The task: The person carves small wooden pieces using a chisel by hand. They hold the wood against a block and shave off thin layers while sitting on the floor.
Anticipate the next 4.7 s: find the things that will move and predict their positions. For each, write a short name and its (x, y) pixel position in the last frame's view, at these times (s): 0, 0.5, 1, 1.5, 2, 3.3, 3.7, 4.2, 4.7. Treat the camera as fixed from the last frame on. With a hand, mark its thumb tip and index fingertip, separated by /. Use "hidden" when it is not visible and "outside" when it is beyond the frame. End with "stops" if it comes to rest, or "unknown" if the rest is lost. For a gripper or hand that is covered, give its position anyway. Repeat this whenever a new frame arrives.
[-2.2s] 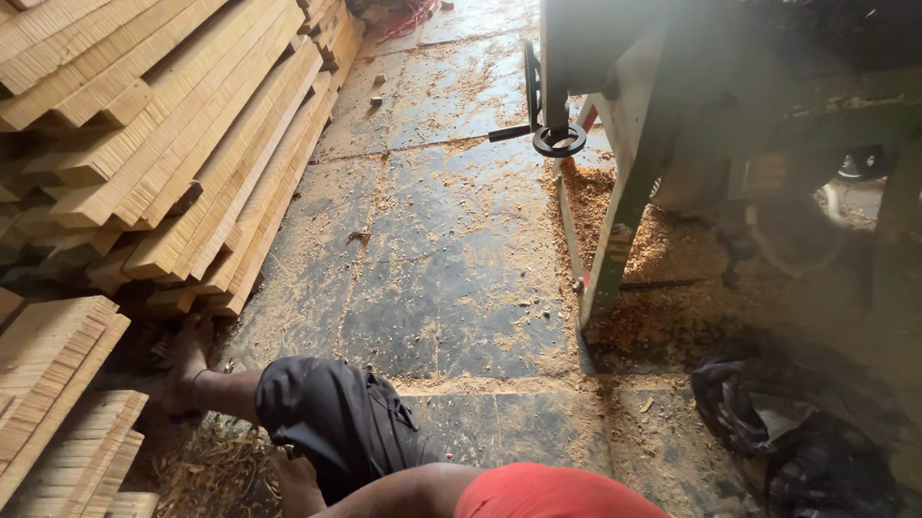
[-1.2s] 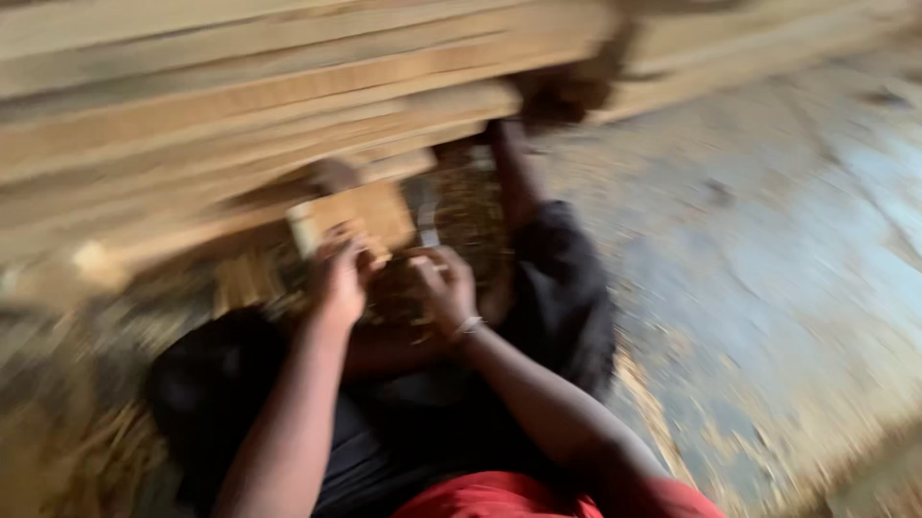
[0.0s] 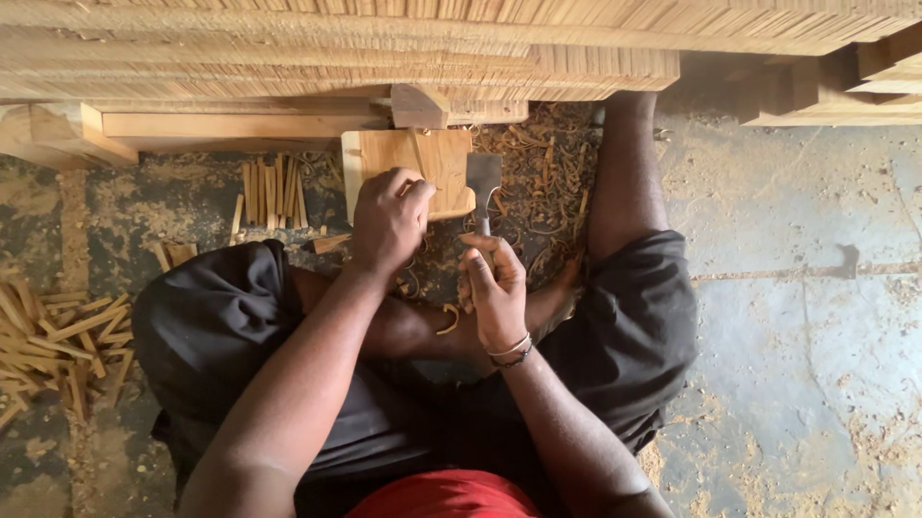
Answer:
wide-blade chisel with wooden handle: (483, 227) (479, 230) (474, 233) (456, 238) (437, 237) (431, 199) (456, 184) (486, 191) (468, 209)
thin wooden stick: (418, 158) (394, 162) (411, 167) (417, 161) (418, 160) hidden hidden (329, 145) (413, 153)
left hand: (425, 195)/(429, 193) (401, 193)/(401, 194) (423, 205)/(413, 184) (422, 199)/(424, 172) (491, 233)/(475, 239) (478, 173)/(477, 178) (406, 124)/(407, 135) (331, 160)/(322, 159) (413, 170)/(408, 161)
right hand: (469, 253)/(464, 242) (465, 257)/(460, 245) (459, 257)/(455, 245) (444, 268)/(464, 221) (438, 278)/(437, 268) (419, 236)/(416, 227) (447, 227)/(470, 175) (468, 226)/(496, 172) (455, 240)/(477, 185)

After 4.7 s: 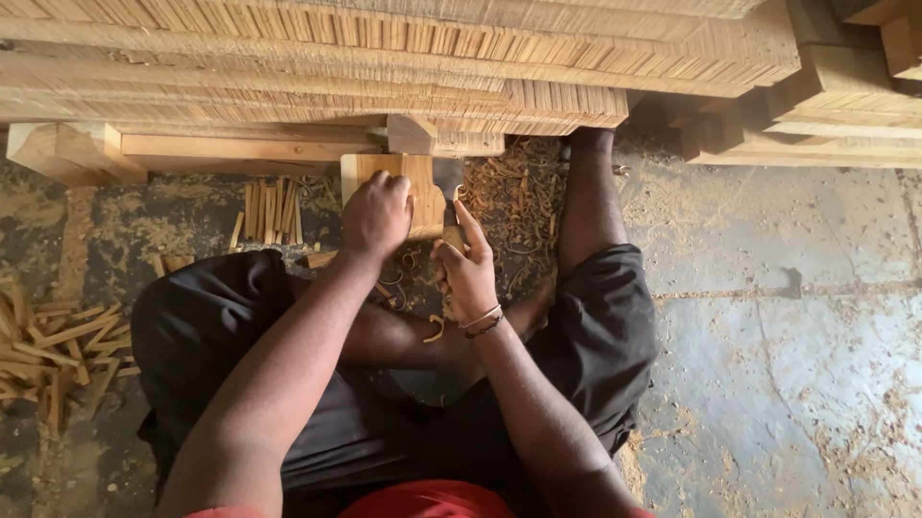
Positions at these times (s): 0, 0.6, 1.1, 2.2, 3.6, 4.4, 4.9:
wide-blade chisel with wooden handle: (451, 222) (446, 228) (433, 256) (427, 211) (441, 223) (431, 228) (424, 226)
thin wooden stick: (403, 177) (411, 176) (409, 177) hidden (453, 166) hidden hidden
left hand: (403, 192)/(398, 185) (415, 198)/(409, 180) (454, 230)/(456, 228) (472, 185)/(469, 186) (446, 163)/(440, 136) (280, 174)/(277, 169) (64, 230)/(73, 231)
right hand: (439, 247)/(459, 201) (435, 251)/(453, 206) (421, 286)/(429, 251) (413, 241)/(413, 227) (435, 251)/(450, 212) (426, 254)/(436, 215) (421, 253)/(428, 214)

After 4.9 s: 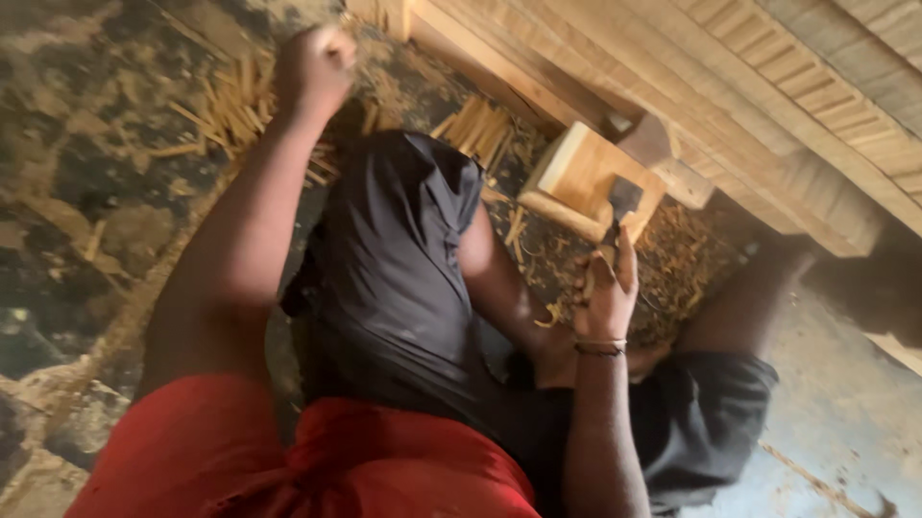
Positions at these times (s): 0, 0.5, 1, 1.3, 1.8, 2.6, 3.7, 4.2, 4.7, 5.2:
wide-blade chisel with wooden handle: (612, 235) (605, 227) (615, 243) (615, 244) (626, 242) (625, 251) (634, 257) (623, 255) (620, 254) (587, 285)
thin wooden stick: hidden hidden (516, 92) (618, 188) (648, 189) (661, 190) (654, 196) (656, 195) (654, 187) (684, 176)
left hand: (337, 48)/(342, 53) (270, 76)/(265, 67) (508, 47)/(502, 52) (607, 150)/(601, 151) (622, 166)/(620, 164) (599, 213)/(607, 198) (610, 190)/(614, 198) (587, 221)/(601, 205) (594, 218)/(604, 200) (621, 310)/(613, 303)
right hand: (595, 256)/(621, 226) (585, 251)/(615, 220) (595, 262)/(621, 236) (598, 263)/(624, 237) (606, 261)/(635, 237) (608, 266)/(636, 243) (613, 270)/(650, 249) (602, 269)/(636, 248) (597, 270)/(632, 247) (560, 309)/(571, 300)

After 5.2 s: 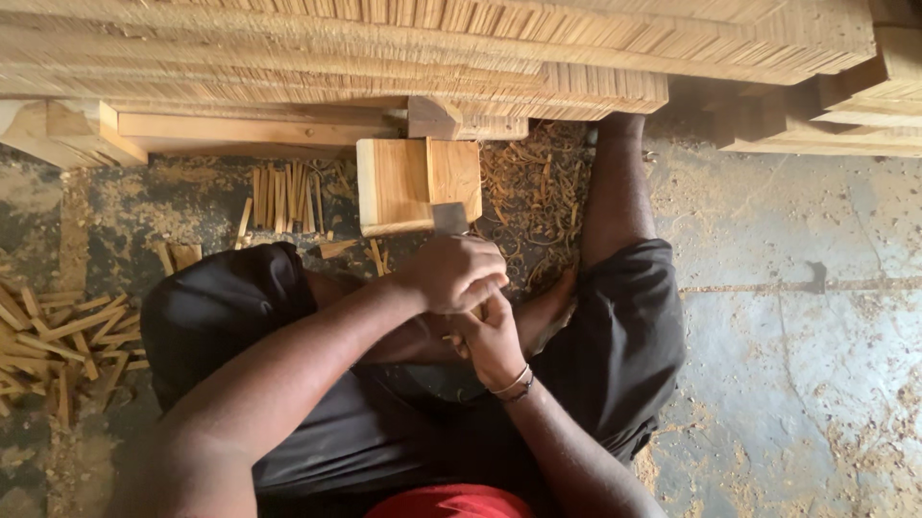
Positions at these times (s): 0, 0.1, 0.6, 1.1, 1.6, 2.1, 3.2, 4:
wide-blade chisel with wooden handle: (460, 270) (455, 272) (447, 269) (450, 209) (466, 205) (496, 201) (482, 218) (478, 234)
left hand: (499, 277)/(491, 272) (502, 280)/(489, 280) (501, 268)/(490, 270) (503, 193)/(496, 195) (474, 185)/(468, 188) (432, 191)/(406, 166) (431, 189)/(432, 169) (441, 177)/(425, 146)
right hand: (452, 307)/(457, 291) (448, 312)/(452, 306) (440, 311)/(442, 306) (438, 233)/(443, 229) (454, 235)/(469, 195) (474, 233)/(506, 186) (467, 248)/(489, 201) (464, 271)/(483, 221)

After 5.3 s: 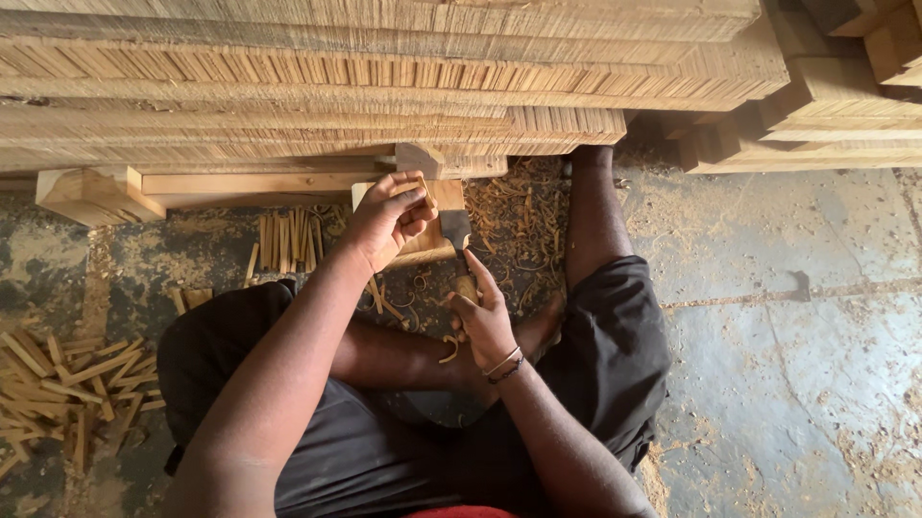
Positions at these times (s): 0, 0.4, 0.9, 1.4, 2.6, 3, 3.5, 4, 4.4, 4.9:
wide-blade chisel with wooden handle: (461, 266) (463, 264) (463, 267) (462, 267) (445, 299) (440, 297) (435, 286) (428, 241) (425, 232) (500, 220)
thin wooden stick: (419, 191) (430, 217) (420, 218) (422, 207) (406, 199) stops
left hand: (420, 191)/(419, 176) (422, 199)/(419, 190) (426, 196)/(420, 181) (420, 243)/(416, 229) (490, 297)/(475, 302) (488, 289)/(474, 296) (486, 272)/(474, 278) (473, 230)/(461, 236) (470, 210)/(461, 217) (388, 169)/(374, 172)
right hand: (449, 298)/(468, 252) (451, 297)/(468, 251) (452, 299)/(468, 253) (453, 301)/(468, 253) (441, 335)/(446, 318) (437, 335)/(438, 330) (436, 321)/(435, 314) (419, 275)/(420, 268) (410, 262)/(411, 252) (479, 253)/(507, 211)

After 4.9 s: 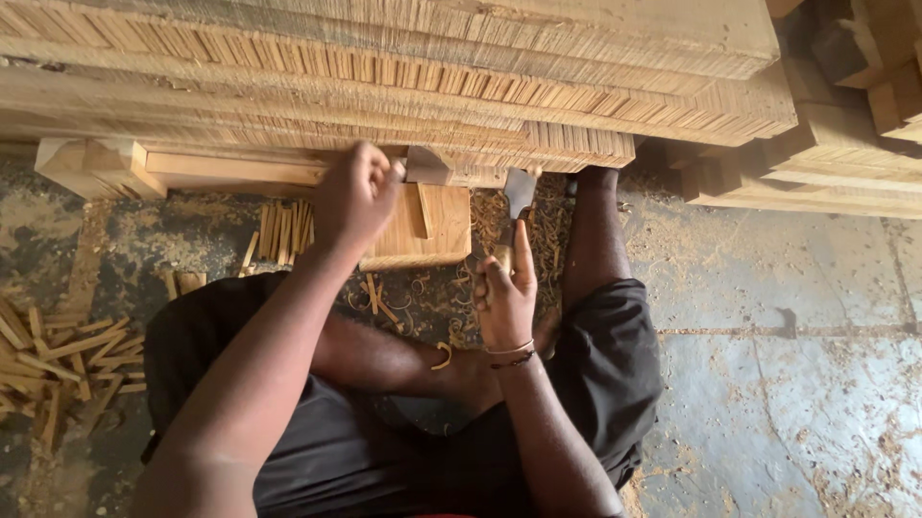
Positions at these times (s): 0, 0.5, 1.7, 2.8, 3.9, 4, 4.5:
wide-blade chisel with wooden handle: (509, 232) (481, 242) (462, 254) (453, 292) (433, 274) (433, 262) (433, 264)
left hand: (403, 170)/(388, 172) (424, 226)/(408, 213) (397, 229)/(396, 238) (479, 278)/(475, 270) (481, 259)/(473, 265) (480, 254)/(470, 261) (478, 252)/(466, 255)
right hand: (486, 263)/(516, 223) (467, 271)/(489, 232) (451, 283)/(471, 241) (443, 328)/(454, 296) (428, 306)/(430, 299) (429, 300)/(430, 295) (417, 290)/(422, 280)

